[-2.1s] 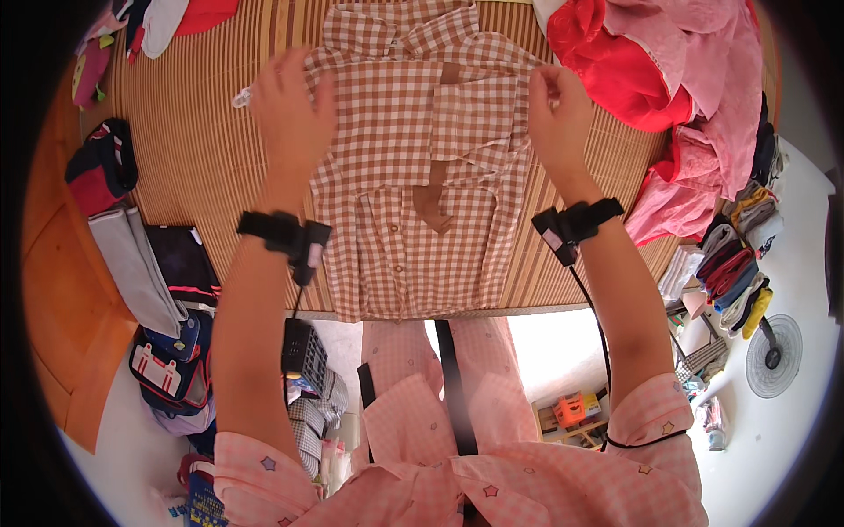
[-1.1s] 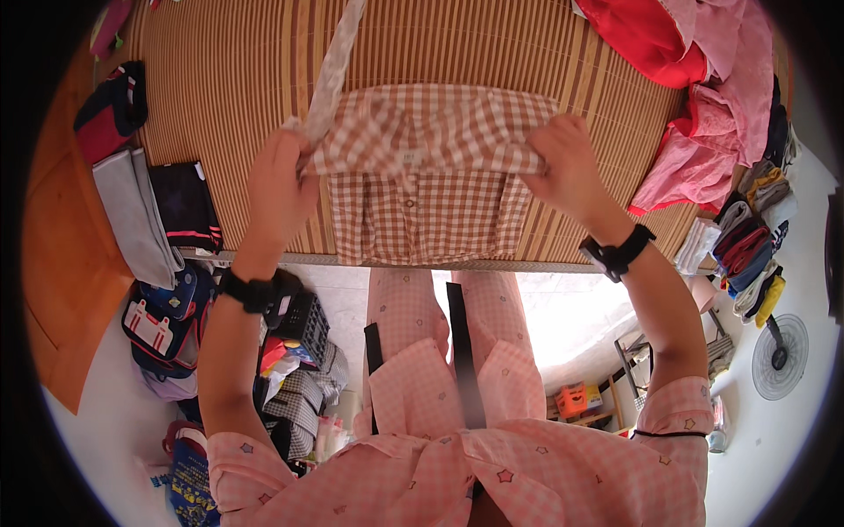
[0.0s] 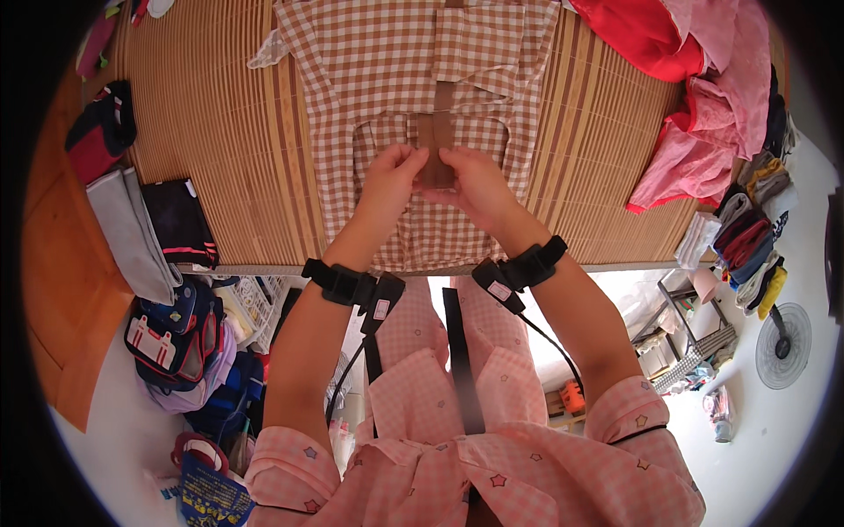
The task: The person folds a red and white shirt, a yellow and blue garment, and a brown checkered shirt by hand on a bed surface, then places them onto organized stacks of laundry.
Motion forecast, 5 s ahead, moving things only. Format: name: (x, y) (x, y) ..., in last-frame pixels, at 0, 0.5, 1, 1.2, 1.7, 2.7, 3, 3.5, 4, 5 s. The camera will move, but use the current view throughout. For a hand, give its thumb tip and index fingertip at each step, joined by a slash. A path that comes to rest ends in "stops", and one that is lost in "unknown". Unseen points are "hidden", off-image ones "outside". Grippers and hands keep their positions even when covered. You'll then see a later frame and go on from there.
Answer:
brown checkered shirt: (425, 112) (418, 98) (420, 103) (413, 118) (423, 195) (423, 197) (423, 198) (423, 200) stops
left hand: (422, 142)/(426, 156) (362, 100)/(345, 90) (324, 24)/(309, 5) (313, 47)/(297, 39) (326, 237)/(330, 227) (369, 266)/(364, 265) (367, 262)/(365, 266) (373, 261)/(354, 267) (416, 224)/(410, 190) (355, 189)/(308, 170)
right hand: (446, 146)/(434, 158) (501, 77)/(505, 67) (510, 17)/outside (521, 32)/(534, 16) (504, 231)/(496, 217) (466, 265)/(469, 269) (463, 258)/(455, 264) (468, 266)/(479, 261) (440, 243)/(428, 197) (439, 258)/(412, 197)

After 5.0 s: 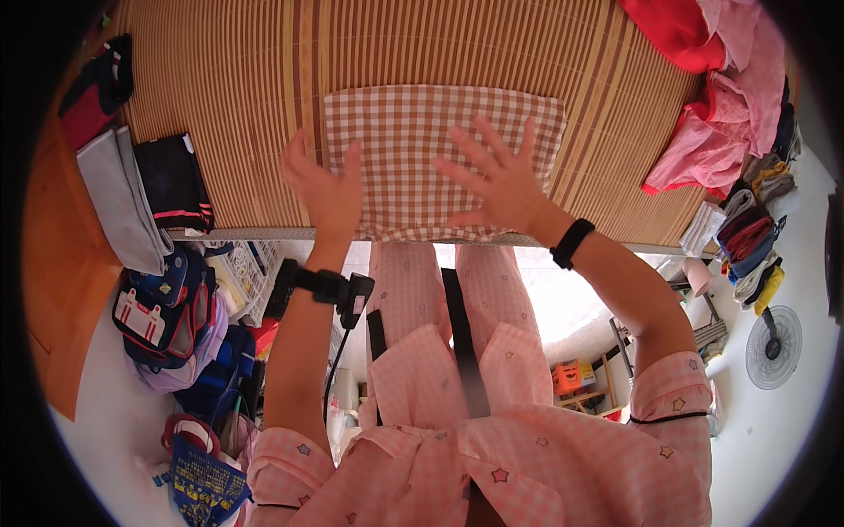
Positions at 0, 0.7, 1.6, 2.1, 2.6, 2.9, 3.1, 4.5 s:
brown checkered shirt: (435, 161) (461, 170) (501, 152) (505, 164) stops
left hand: (369, 148)/(318, 126) (418, 205)/(387, 207) (542, 200)/(544, 182) (496, 174)/(499, 134) (490, 205)/(479, 161) (498, 217)/(489, 170) (500, 231)/(510, 191) (459, 171)/(419, 145)
right hand: (455, 225)/(434, 158) (447, 187)/(436, 122) (546, 155)/(533, 163) (541, 171)/(548, 166) (502, 144)/(513, 102) (504, 148)/(512, 106) (504, 146)/(509, 106) (548, 159)/(574, 137)

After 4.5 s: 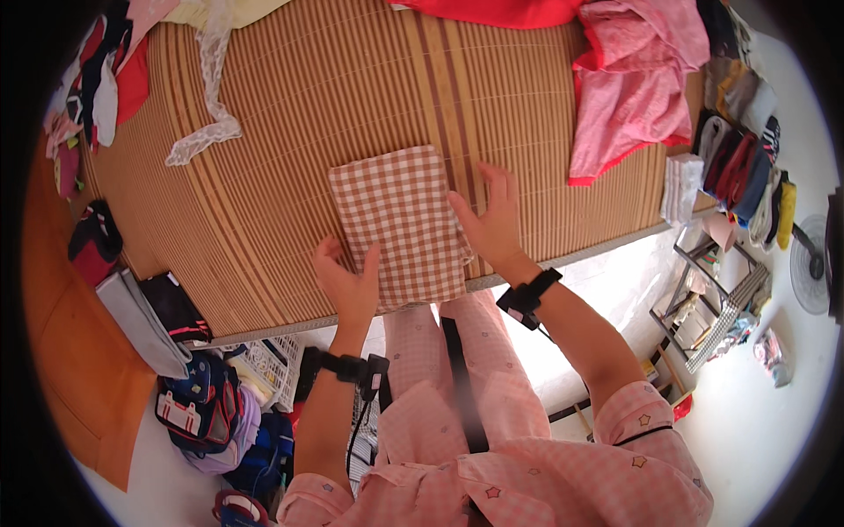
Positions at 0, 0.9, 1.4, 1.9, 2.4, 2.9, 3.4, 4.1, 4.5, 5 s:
brown checkered shirt: (400, 227) (680, 343) (772, 284) (786, 223) (791, 219) stops
navy and red shorts with white pockets: (100, 72) (100, 72) (100, 72) (100, 72) (100, 72) (100, 72) (100, 72) (100, 72) (80, 81) (85, 85)
left hand: (371, 247)/(331, 235) (646, 317)/(638, 275) (775, 246)/(769, 222) (781, 194)/(773, 180) (781, 216)/(766, 186) (721, 220)/(705, 186) (437, 259)/(417, 240) (126, 185)/(133, 176) (132, 119)/(116, 112) (134, 145)/(134, 143)
right hand: (444, 204)/(466, 169) (698, 364)/(693, 326) (774, 297)/(765, 285) (788, 235)/(792, 227) (785, 239)/(791, 229) (761, 243)/(774, 224) (505, 278)/(501, 237) (137, 123)/(139, 113) (140, 112)/(139, 91) (135, 84)/(156, 76)

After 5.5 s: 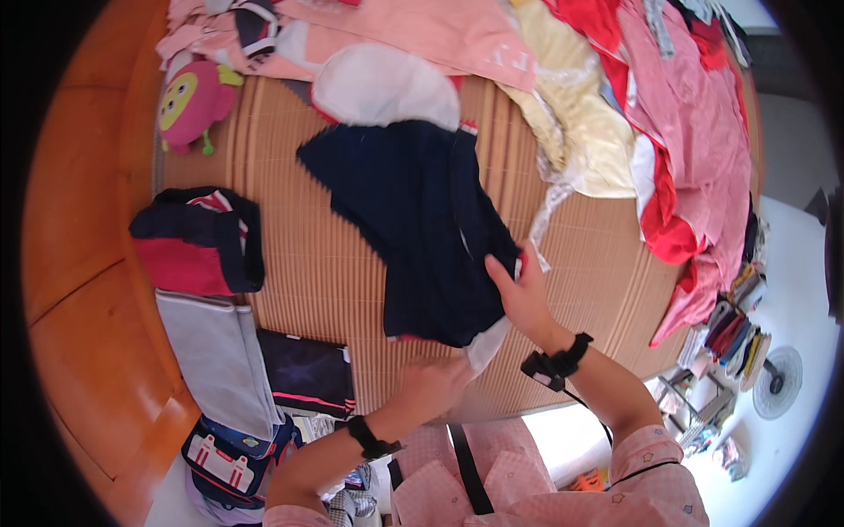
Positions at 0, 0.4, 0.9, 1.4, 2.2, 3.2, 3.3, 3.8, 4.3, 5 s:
navy and red shorts with white pockets: (422, 224) (481, 300) (502, 309) (520, 323) (515, 307) (685, 436) (714, 464) hidden (726, 508) outside
left hand: (458, 372)/(452, 365) (468, 209)/(497, 192) (420, 198)/(416, 197) (455, 262)/(440, 257) (464, 209)/(491, 184) (560, 395)/(542, 385) (641, 462)/(618, 470) outside (714, 506)/(722, 492) (687, 526)/(711, 517)
right hand: (483, 259)/(495, 250) (500, 329)/(512, 318) (520, 312)/(529, 315) (497, 347)/(497, 347) (524, 320)/(538, 304) (691, 390)/(673, 370) (705, 413)/(699, 381) outside (684, 509)/(704, 507) (687, 522)/(712, 507)

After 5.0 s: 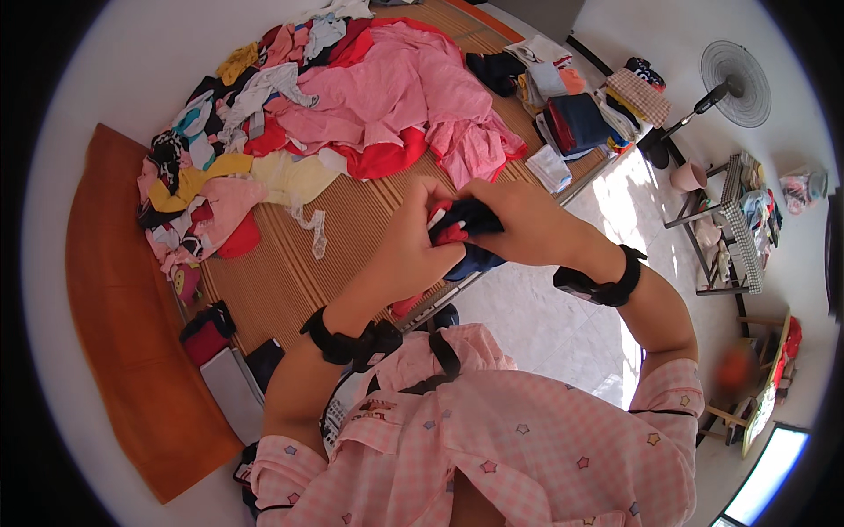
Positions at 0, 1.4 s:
navy and red shorts with white pockets: (462, 237) (425, 261)
left hand: (462, 244)/(451, 199) (396, 302)/(399, 289)
right hand: (479, 244)/(461, 197) (444, 314)/(446, 305)

